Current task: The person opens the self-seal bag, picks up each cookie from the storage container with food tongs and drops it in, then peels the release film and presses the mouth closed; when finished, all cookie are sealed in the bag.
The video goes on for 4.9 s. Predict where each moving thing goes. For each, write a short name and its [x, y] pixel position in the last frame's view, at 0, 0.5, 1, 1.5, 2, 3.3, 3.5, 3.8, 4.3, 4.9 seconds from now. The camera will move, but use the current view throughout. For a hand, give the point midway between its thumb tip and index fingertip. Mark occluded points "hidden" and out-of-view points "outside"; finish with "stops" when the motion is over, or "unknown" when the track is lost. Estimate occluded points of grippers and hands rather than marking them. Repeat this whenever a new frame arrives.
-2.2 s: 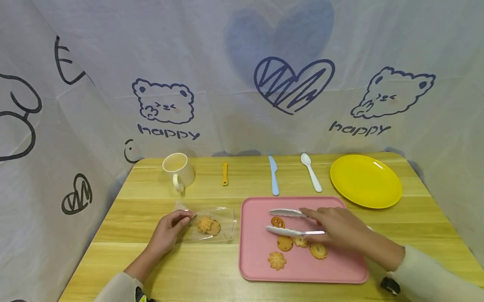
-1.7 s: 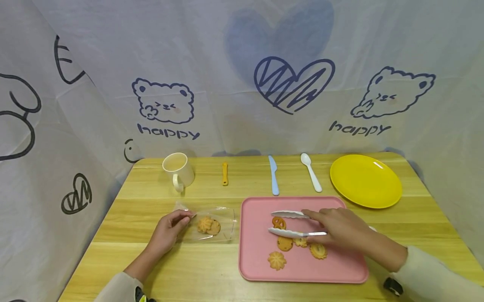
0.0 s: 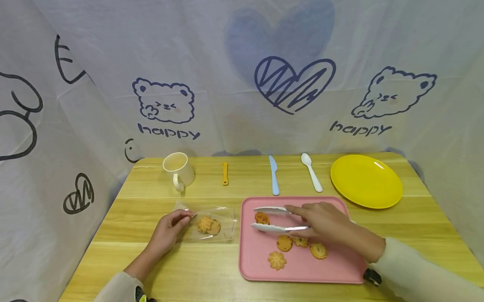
white food tongs: [284, 220] [267, 219] [252, 222] [238, 220] [231, 219] [253, 222] [261, 223] [274, 222] [295, 229] [320, 238]
dark pretzel-shaped cookie: [262, 219] [247, 219] [233, 222] [218, 220] [211, 221] [217, 221] stops
right hand: [283, 217] [268, 216] [254, 218] [240, 216] [233, 215] [255, 218] [263, 219] [276, 221] [297, 227] [321, 236]

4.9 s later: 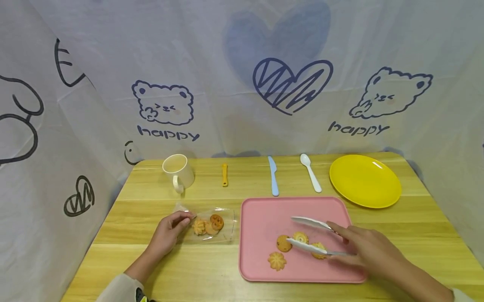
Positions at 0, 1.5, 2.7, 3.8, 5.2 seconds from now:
white food tongs: [319, 238] [326, 242] [289, 222] [242, 217] [229, 221]
pale swirl cookie: [300, 240] [301, 236] [264, 221] [217, 219] [204, 222]
right hand: [321, 236] [328, 239] [290, 220] [243, 214] [230, 217]

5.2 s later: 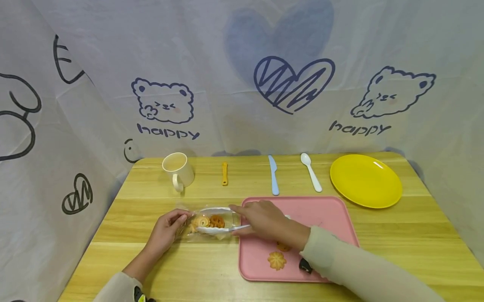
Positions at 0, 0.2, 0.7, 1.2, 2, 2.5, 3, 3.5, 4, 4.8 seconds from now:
white food tongs: [229, 220] [231, 220] [246, 222] [260, 224] [293, 232] [314, 238] [333, 248] [343, 254] [343, 254] [337, 247]
yellow swirl cookie: [319, 250] [319, 250] [319, 250] [319, 250] [319, 250] [319, 250] [319, 250] [319, 250] [320, 248] [312, 241]
right hand: [230, 216] [233, 216] [247, 219] [262, 221] [295, 229] [318, 237] [335, 248] [345, 254] [346, 255] [337, 248]

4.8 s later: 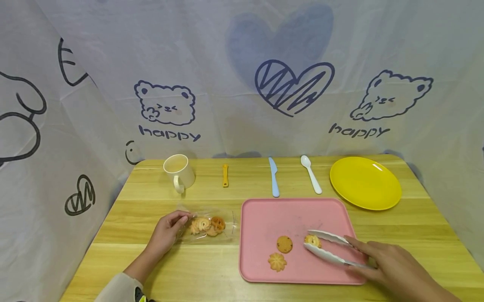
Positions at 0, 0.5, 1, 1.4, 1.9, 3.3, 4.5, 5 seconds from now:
white food tongs: [337, 248] [320, 238] [299, 229] [278, 225] [255, 223] [236, 220] [274, 229] [290, 236]
yellow swirl cookie: [312, 242] [296, 232] [275, 226] [254, 225] [233, 223] [211, 220] stops
right hand: [337, 249] [321, 236] [299, 227] [278, 223] [256, 219] [237, 216] [274, 227] [292, 233]

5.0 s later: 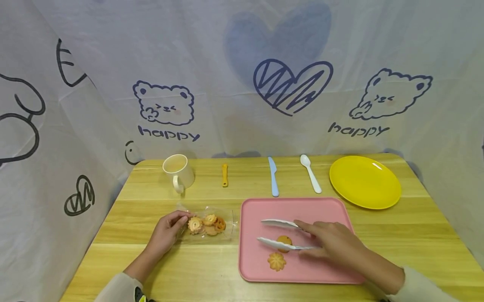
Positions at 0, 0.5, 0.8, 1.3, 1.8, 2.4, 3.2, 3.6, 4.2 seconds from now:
white food tongs: [290, 236] [308, 244] [310, 246] [309, 247] [309, 246] [304, 238] [274, 226] [257, 224] [239, 221]
round brown cookie: [284, 244] [284, 244] [284, 244] [284, 244] [284, 242] [279, 234] [250, 225] [233, 222] [215, 221]
right hand: [292, 233] [308, 241] [310, 244] [310, 244] [310, 244] [304, 236] [275, 224] [259, 220] [241, 217]

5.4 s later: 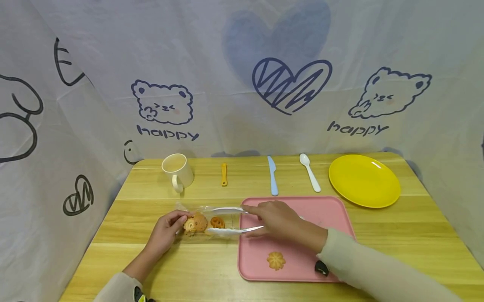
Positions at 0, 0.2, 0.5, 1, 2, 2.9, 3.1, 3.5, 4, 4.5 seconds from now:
white food tongs: [239, 221] [247, 222] [258, 229] [274, 236] [297, 259] [300, 260] [300, 259] [298, 252] [285, 239] [261, 226]
flower-shaped cookie: [276, 261] [276, 261] [276, 261] [276, 261] [276, 261] [276, 258] [276, 257] [274, 250] [262, 237] [238, 226]
right hand: [242, 218] [249, 219] [260, 226] [275, 234] [298, 255] [302, 256] [301, 256] [299, 247] [286, 235] [262, 223]

